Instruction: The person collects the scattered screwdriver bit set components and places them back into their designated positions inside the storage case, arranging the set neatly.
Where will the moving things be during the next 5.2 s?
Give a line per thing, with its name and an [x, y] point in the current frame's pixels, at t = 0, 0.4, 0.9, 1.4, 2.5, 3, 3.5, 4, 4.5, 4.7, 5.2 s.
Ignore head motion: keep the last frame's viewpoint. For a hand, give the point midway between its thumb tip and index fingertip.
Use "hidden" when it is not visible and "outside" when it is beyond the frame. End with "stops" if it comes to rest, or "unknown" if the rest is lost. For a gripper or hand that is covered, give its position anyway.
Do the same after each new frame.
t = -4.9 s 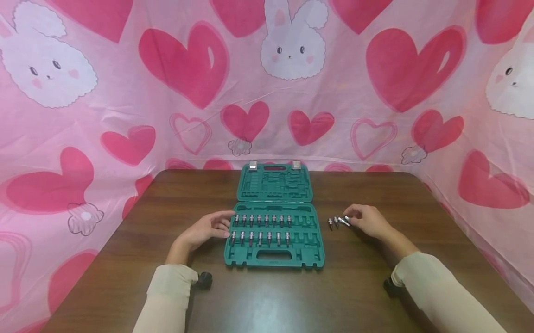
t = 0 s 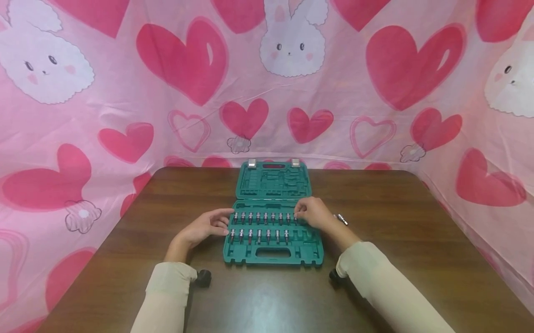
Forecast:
silver screwdriver bit socket: [342, 219] [342, 219] [342, 219] [342, 219] [342, 219] [341, 218] [341, 218] [341, 217] [333, 214] [330, 213] [324, 213]
right hand: [296, 216] [296, 215] [306, 210] [324, 211] [337, 219] [339, 220] [339, 221] [341, 220] [334, 216] [330, 216] [323, 216]

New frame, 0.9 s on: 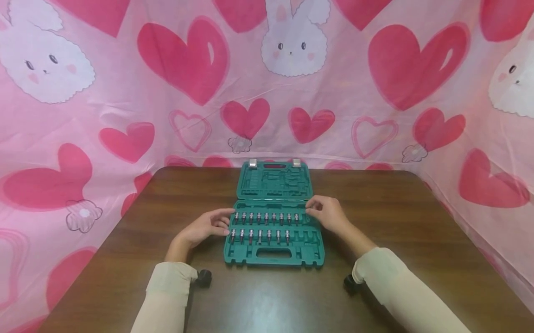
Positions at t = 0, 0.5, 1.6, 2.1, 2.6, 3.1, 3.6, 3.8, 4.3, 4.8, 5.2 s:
silver screwdriver bit socket: [343, 220] [343, 220] [343, 220] [342, 218] [342, 218] [342, 217] [335, 214] [331, 213] [325, 214] [316, 217] [308, 219]
right hand: [307, 211] [325, 211] [339, 220] [340, 221] [340, 221] [342, 220] [335, 216] [331, 216] [324, 216] [315, 219] [308, 222]

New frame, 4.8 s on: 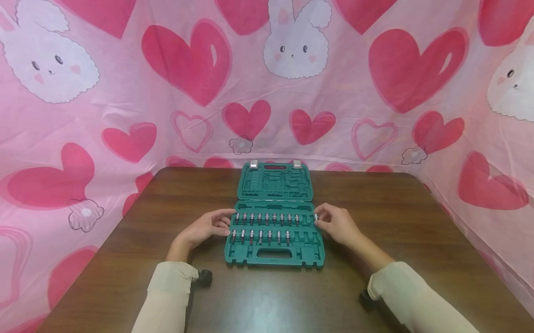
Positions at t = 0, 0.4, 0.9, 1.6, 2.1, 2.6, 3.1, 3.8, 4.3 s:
silver screwdriver bit socket: [316, 217] [309, 220] [300, 225] [296, 231] [296, 234] stops
right hand: [315, 220] [308, 222] [300, 227] [295, 233] [295, 234] [295, 234] [295, 234] [294, 232] [297, 227]

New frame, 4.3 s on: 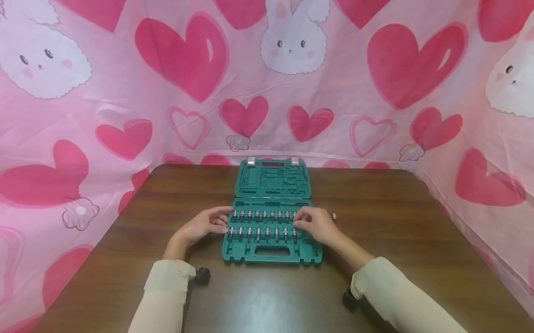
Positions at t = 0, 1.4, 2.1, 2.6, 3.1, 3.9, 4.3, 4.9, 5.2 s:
silver screwdriver bit socket: [335, 216] hidden [333, 215] [334, 215] [334, 213] [323, 209] [317, 209] [309, 210] [307, 210]
right hand: [295, 224] [326, 213] [333, 216] [334, 218] [334, 216] [322, 211] [317, 210] [308, 211] [306, 211]

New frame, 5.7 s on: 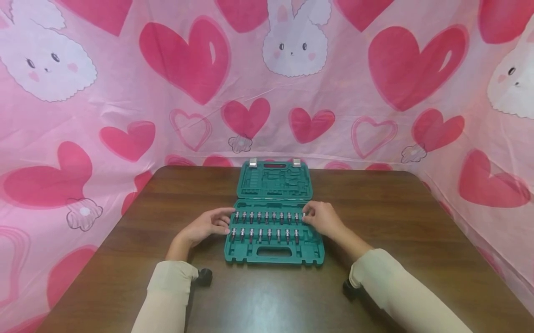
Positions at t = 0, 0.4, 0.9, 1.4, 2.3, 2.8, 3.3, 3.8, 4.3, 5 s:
right hand: [303, 218] [303, 216] [305, 215] [305, 215] [323, 212] [328, 215] [328, 218] stops

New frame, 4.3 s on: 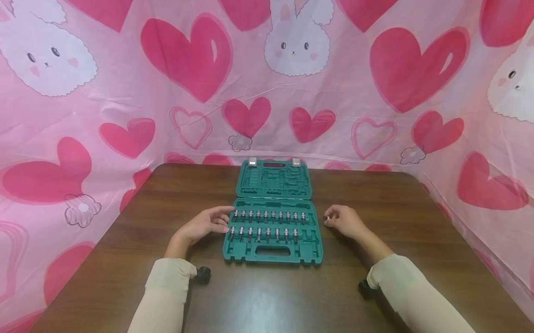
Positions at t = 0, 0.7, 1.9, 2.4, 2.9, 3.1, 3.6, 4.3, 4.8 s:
silver screwdriver bit socket: [329, 218] [328, 218] [317, 223] [311, 225] [307, 226] [306, 226] [305, 228] [304, 233] [305, 234]
right hand: [327, 221] [329, 221] [318, 221] [311, 225] [307, 225] [306, 226] [304, 227] [303, 234] [304, 234]

